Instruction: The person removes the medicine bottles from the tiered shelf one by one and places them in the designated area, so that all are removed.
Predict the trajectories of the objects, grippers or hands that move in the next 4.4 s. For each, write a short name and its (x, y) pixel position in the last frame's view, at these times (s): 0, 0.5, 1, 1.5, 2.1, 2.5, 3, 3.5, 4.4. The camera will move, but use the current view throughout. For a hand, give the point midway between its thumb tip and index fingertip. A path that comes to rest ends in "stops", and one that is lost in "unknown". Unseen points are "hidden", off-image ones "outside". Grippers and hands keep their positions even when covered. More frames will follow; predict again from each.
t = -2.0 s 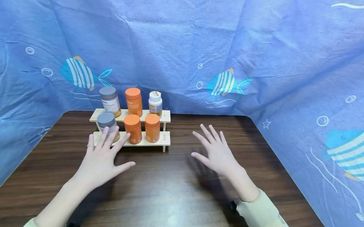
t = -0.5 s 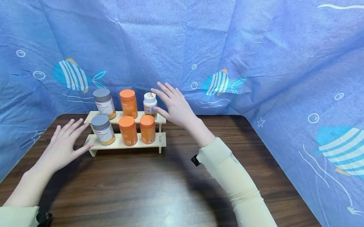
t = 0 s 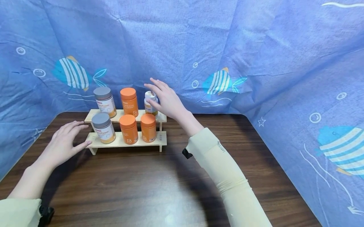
small white medicine bottle with yellow label: (151, 103) (151, 103) (150, 104) (153, 103) (163, 102) (173, 103) (179, 109) (181, 115) (183, 122)
right hand: (145, 92) (145, 94) (146, 95) (150, 93) (161, 91) (171, 93) (178, 99) (181, 107) (184, 114)

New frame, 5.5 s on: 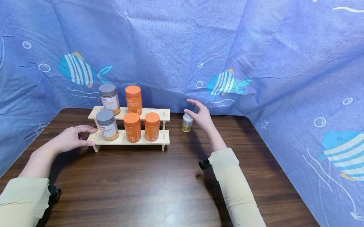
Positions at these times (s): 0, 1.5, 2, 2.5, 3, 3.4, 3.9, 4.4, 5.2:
orange medicine bottle: (134, 100) (134, 100) (134, 100) (134, 100) (134, 100) (135, 100) (137, 100) (137, 101) (156, 94)
right hand: (186, 105) (147, 87) (138, 90) (133, 89) (131, 90) (132, 90) (134, 90) (135, 90) (156, 84)

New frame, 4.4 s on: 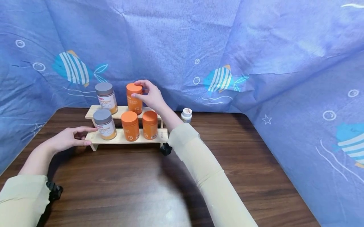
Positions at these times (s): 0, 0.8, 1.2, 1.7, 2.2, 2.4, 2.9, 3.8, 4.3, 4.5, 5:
orange medicine bottle: (135, 98) (154, 90) (166, 90) (183, 91) (197, 93) (202, 95) (206, 103) (202, 117) stops
right hand: (132, 88) (154, 81) (167, 80) (184, 82) (200, 84) (205, 87) (209, 97) (205, 111) stops

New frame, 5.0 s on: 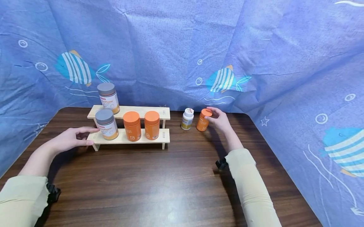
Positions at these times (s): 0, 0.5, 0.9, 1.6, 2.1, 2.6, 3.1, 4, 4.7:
right hand: (207, 112) (206, 108) (203, 103) (193, 91) (184, 82) (170, 77) (152, 76) (125, 79) (112, 83)

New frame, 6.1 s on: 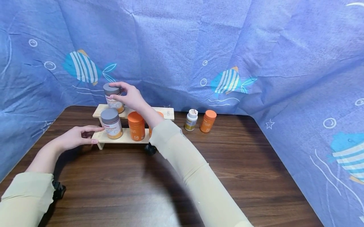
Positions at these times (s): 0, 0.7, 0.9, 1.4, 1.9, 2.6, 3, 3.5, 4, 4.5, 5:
gray-lidded medicine bottle with white label: (114, 98) (117, 99) (119, 98) (125, 95) (139, 92) (153, 88) (162, 87) (174, 88) (190, 88) (204, 90) (215, 93)
right hand: (107, 90) (110, 90) (112, 89) (120, 86) (136, 82) (152, 77) (161, 76) (174, 75) (193, 76) (208, 80) (221, 83)

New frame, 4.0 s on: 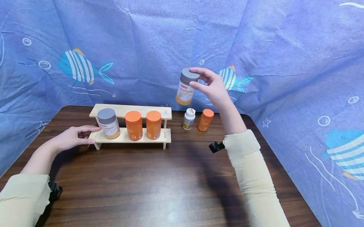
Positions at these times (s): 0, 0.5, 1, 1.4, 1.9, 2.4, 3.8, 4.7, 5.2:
gray-lidded medicine bottle with white label: (187, 87) (201, 89) (212, 91) (222, 96) (226, 104) (227, 111) (221, 121) stops
right hand: (190, 75) (205, 79) (218, 82) (227, 87) (232, 96) (233, 104) (225, 115) (226, 113) (229, 110)

